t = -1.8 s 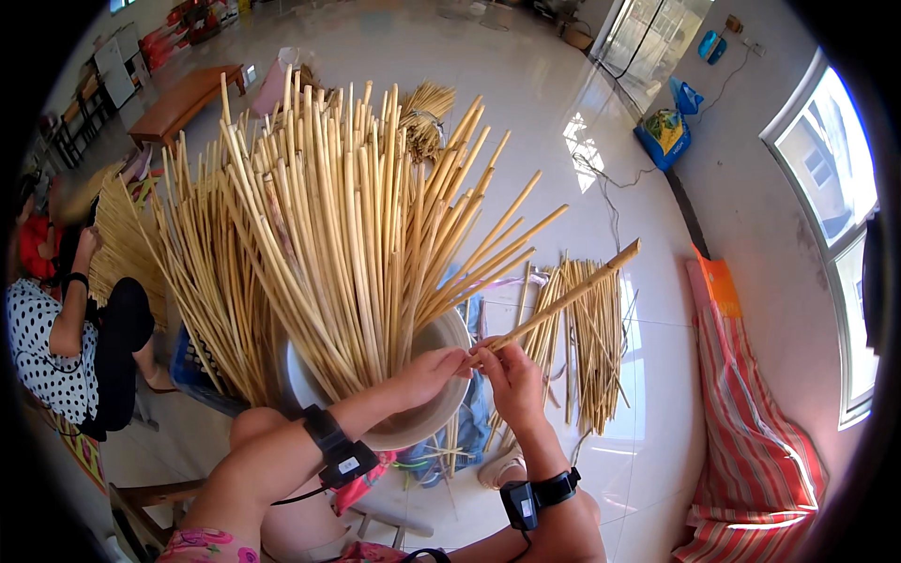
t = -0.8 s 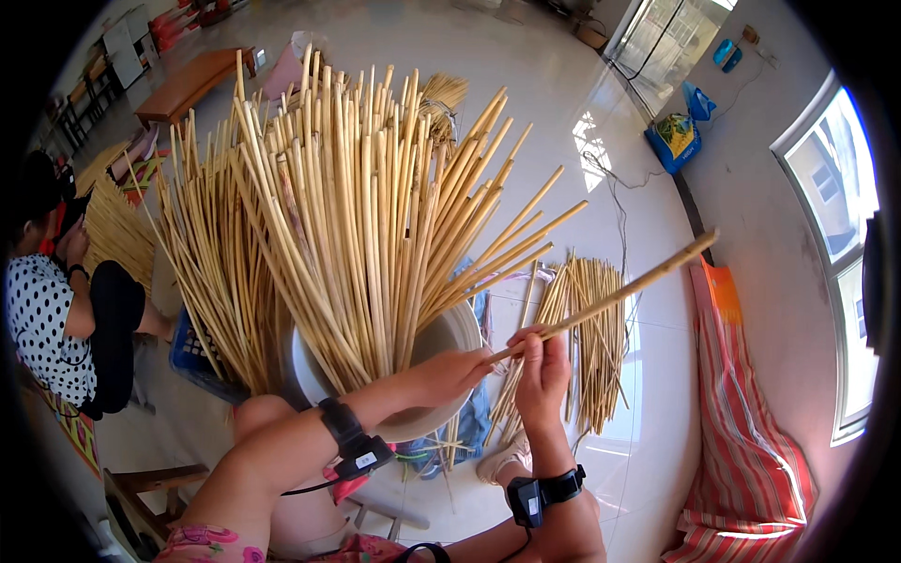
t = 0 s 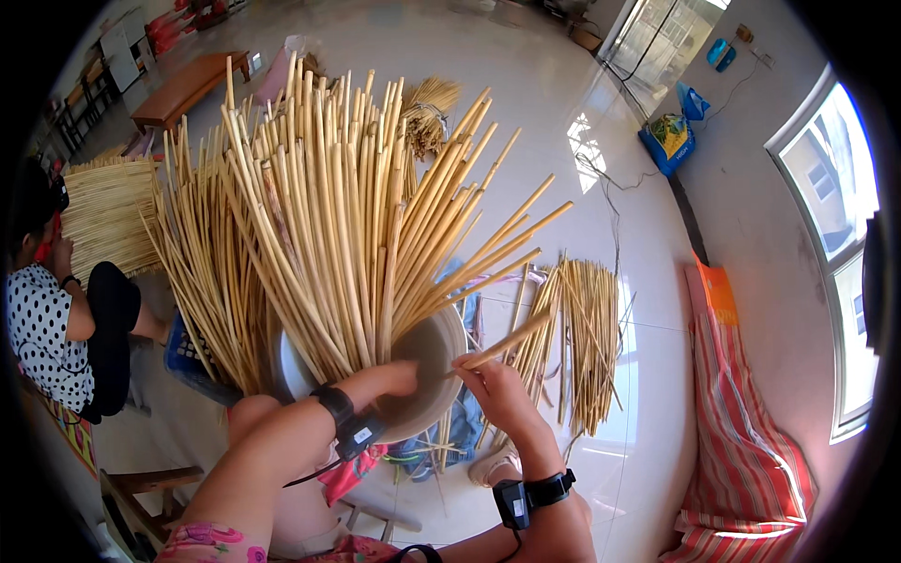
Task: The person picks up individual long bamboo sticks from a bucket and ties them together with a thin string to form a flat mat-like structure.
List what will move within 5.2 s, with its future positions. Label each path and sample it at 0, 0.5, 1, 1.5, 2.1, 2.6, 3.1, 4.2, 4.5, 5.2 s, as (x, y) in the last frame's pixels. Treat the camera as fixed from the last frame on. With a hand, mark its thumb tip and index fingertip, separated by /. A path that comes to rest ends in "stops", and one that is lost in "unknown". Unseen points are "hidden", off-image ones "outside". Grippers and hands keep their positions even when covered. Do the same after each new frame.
long bamboo stick: (496, 349) (553, 319) (594, 343) (591, 352) (579, 335) (543, 325) (514, 335) (586, 337) (529, 330) (503, 312)
left hand: (417, 376)/(423, 367) (477, 359)/(483, 364) (439, 376)/(430, 376) (441, 382)/(417, 373) (450, 367)/(446, 364) (487, 353)/(489, 363) (482, 359)/(491, 374) (445, 326)/(448, 329) (410, 350)/(408, 352) (459, 344)/(468, 349)
right hand: (467, 370)/(466, 363) (516, 336)/(504, 335) (639, 328)/(617, 330) (652, 338)/(634, 334) (611, 327)/(591, 325) (527, 331)/(505, 332) (528, 327)/(510, 322) (596, 329)/(580, 322) (500, 346)/(495, 337) (471, 347)/(469, 337)

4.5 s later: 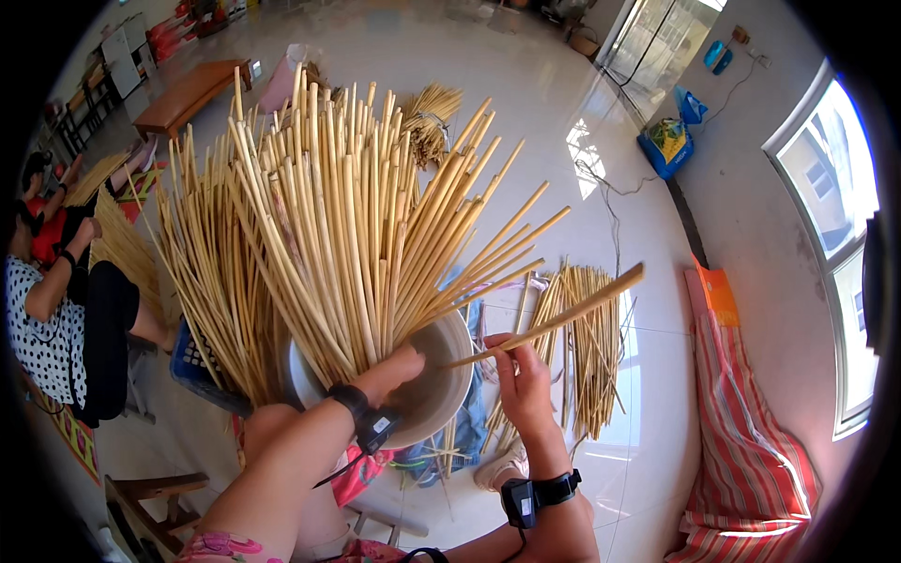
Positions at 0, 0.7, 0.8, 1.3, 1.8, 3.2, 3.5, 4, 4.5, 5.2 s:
long bamboo stick: (532, 334) (506, 317) (510, 311) (579, 326) (497, 354) (506, 318) (407, 303) (345, 249) (526, 342) (518, 356)
left hand: (413, 356)/(412, 358) (463, 348)/(472, 353) (469, 351)/(475, 358) (437, 383)/(430, 380) (404, 387)/(409, 372) (443, 332)/(421, 292) (451, 326)/(469, 320) (367, 266)/(377, 279) (452, 374)/(452, 358) (418, 386)/(419, 371)
right hand: (504, 349)/(499, 341) (476, 351)/(473, 341) (476, 349)/(471, 342) (561, 329)/(548, 331) (475, 364)/(473, 356) (613, 345)/(598, 338) (507, 350)/(483, 342) (465, 378)/(449, 386) (493, 353)/(495, 350) (480, 365)/(482, 363)

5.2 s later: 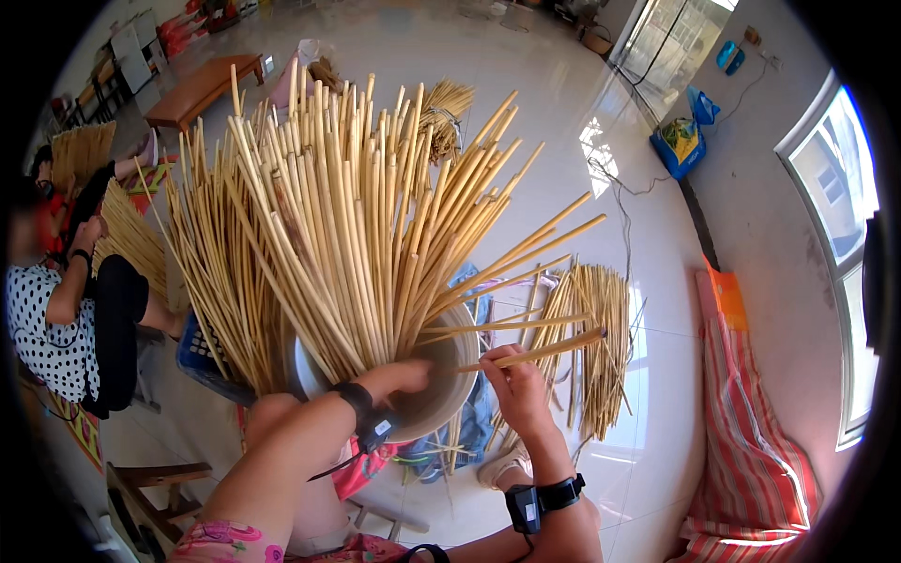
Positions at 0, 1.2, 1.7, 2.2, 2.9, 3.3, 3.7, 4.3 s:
long bamboo stick: (528, 355) (588, 332) (593, 340) (587, 344) (604, 350) (614, 348) (614, 345) (607, 342)
left hand: (428, 382)/(429, 368) (494, 372)/(483, 384) (486, 374)/(481, 384) (485, 379)/(498, 383) (464, 371)/(475, 371) (476, 367)/(473, 376) (477, 371)/(470, 375) (480, 366)/(458, 378)
right hand: (490, 363)/(492, 361) (566, 333)/(552, 341) (583, 337)/(567, 346) (594, 335)/(576, 346) (630, 339)/(615, 343) (618, 343)/(604, 345) (605, 343)/(593, 345) (588, 341)/(577, 344)

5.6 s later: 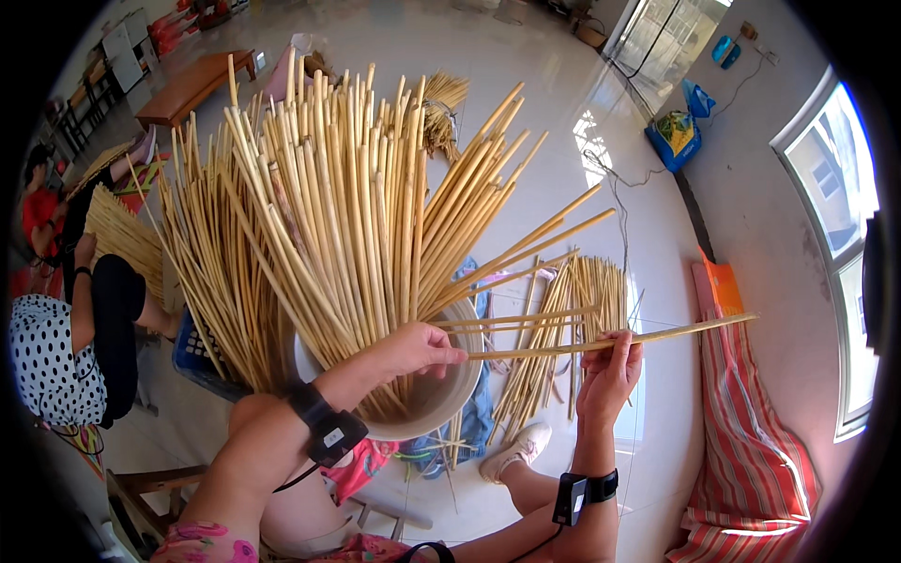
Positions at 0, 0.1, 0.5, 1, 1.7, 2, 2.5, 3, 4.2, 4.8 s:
long bamboo stick: (610, 342) (609, 340) (609, 341) (609, 338) (565, 324) (607, 321) (605, 340) (601, 342) (609, 340) (559, 326)
left hand: (460, 356)/(453, 364) (458, 356)/(451, 364) (451, 350)/(454, 352) (446, 344)/(442, 344) (443, 355)/(442, 364) (471, 366)/(471, 378) (455, 371)/(461, 376) (446, 361)/(460, 366) (464, 369)/(450, 382) (492, 362)/(496, 374)
right hand: (629, 335)/(614, 337) (627, 334)/(612, 336) (627, 334)/(614, 330) (580, 337)/(569, 339) (503, 354)/(497, 351) (573, 329)/(564, 327) (629, 329)/(615, 327) (629, 330)/(613, 328) (620, 333)/(606, 331) (542, 328)/(529, 331)

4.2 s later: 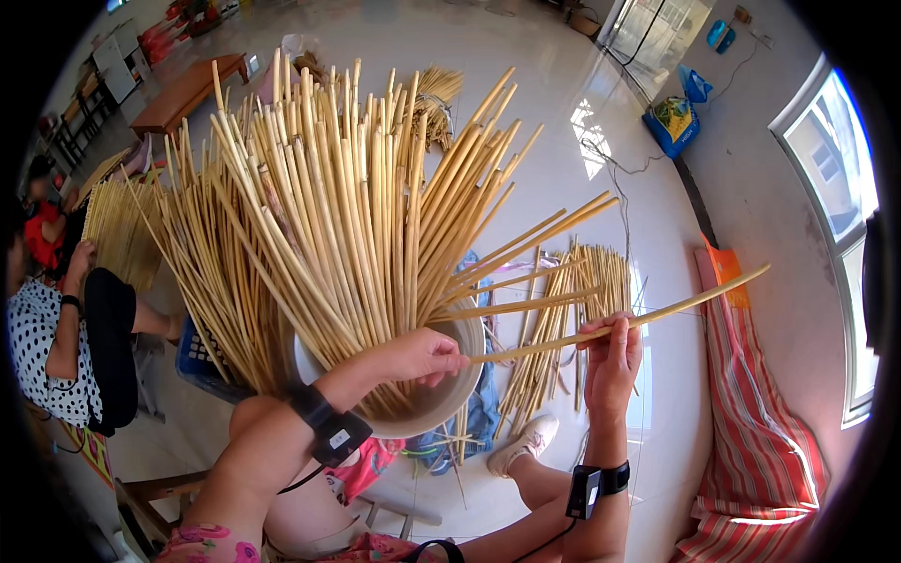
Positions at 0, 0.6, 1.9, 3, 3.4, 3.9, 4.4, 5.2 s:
long bamboo stick: (612, 329) (561, 317) (612, 325) (555, 304) (576, 282) (571, 302) (578, 303) (616, 327)
left hand: (465, 364)/(451, 377) (494, 356)/(498, 368) (450, 347)/(450, 356) (447, 350)/(451, 357) (487, 341)/(497, 335) (497, 357)/(503, 364) (500, 348)/(496, 359) (432, 355)/(426, 350)
right hand: (624, 322)/(610, 320) (544, 319)/(530, 323) (632, 318)/(615, 318) (487, 350)/(487, 345) (494, 336)/(490, 334) (531, 327)/(505, 333) (538, 323)/(515, 332) (626, 320)/(603, 328)

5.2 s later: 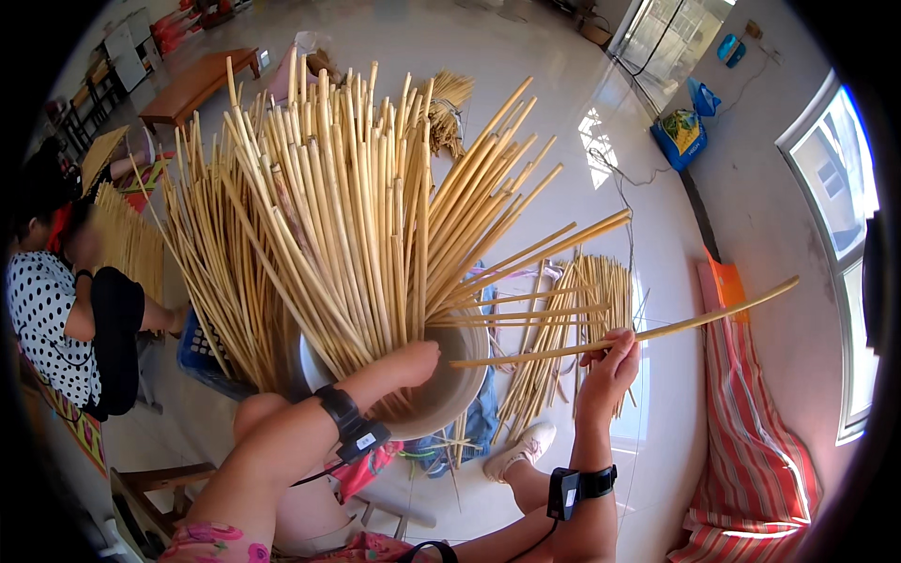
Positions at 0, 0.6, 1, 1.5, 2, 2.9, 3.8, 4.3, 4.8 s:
long bamboo stick: (619, 341) (605, 317) (614, 344) (614, 343) (615, 344) (606, 338) (610, 326) (577, 320) (592, 295)
left hand: (437, 360)/(432, 355) (436, 371)/(445, 360) (449, 353)/(467, 353) (453, 319)/(462, 327) (449, 306)/(460, 325) (471, 383)/(466, 392) (445, 373)/(450, 355) (445, 367)/(447, 363) (499, 371)/(496, 367)
right hand: (630, 334)/(607, 342) (538, 346)/(530, 346) (655, 336)/(632, 337) (654, 342)/(633, 339) (658, 345)/(636, 342) (643, 334)/(616, 318) (570, 337)/(562, 341) (505, 363)/(506, 356) (523, 348)/(519, 346)

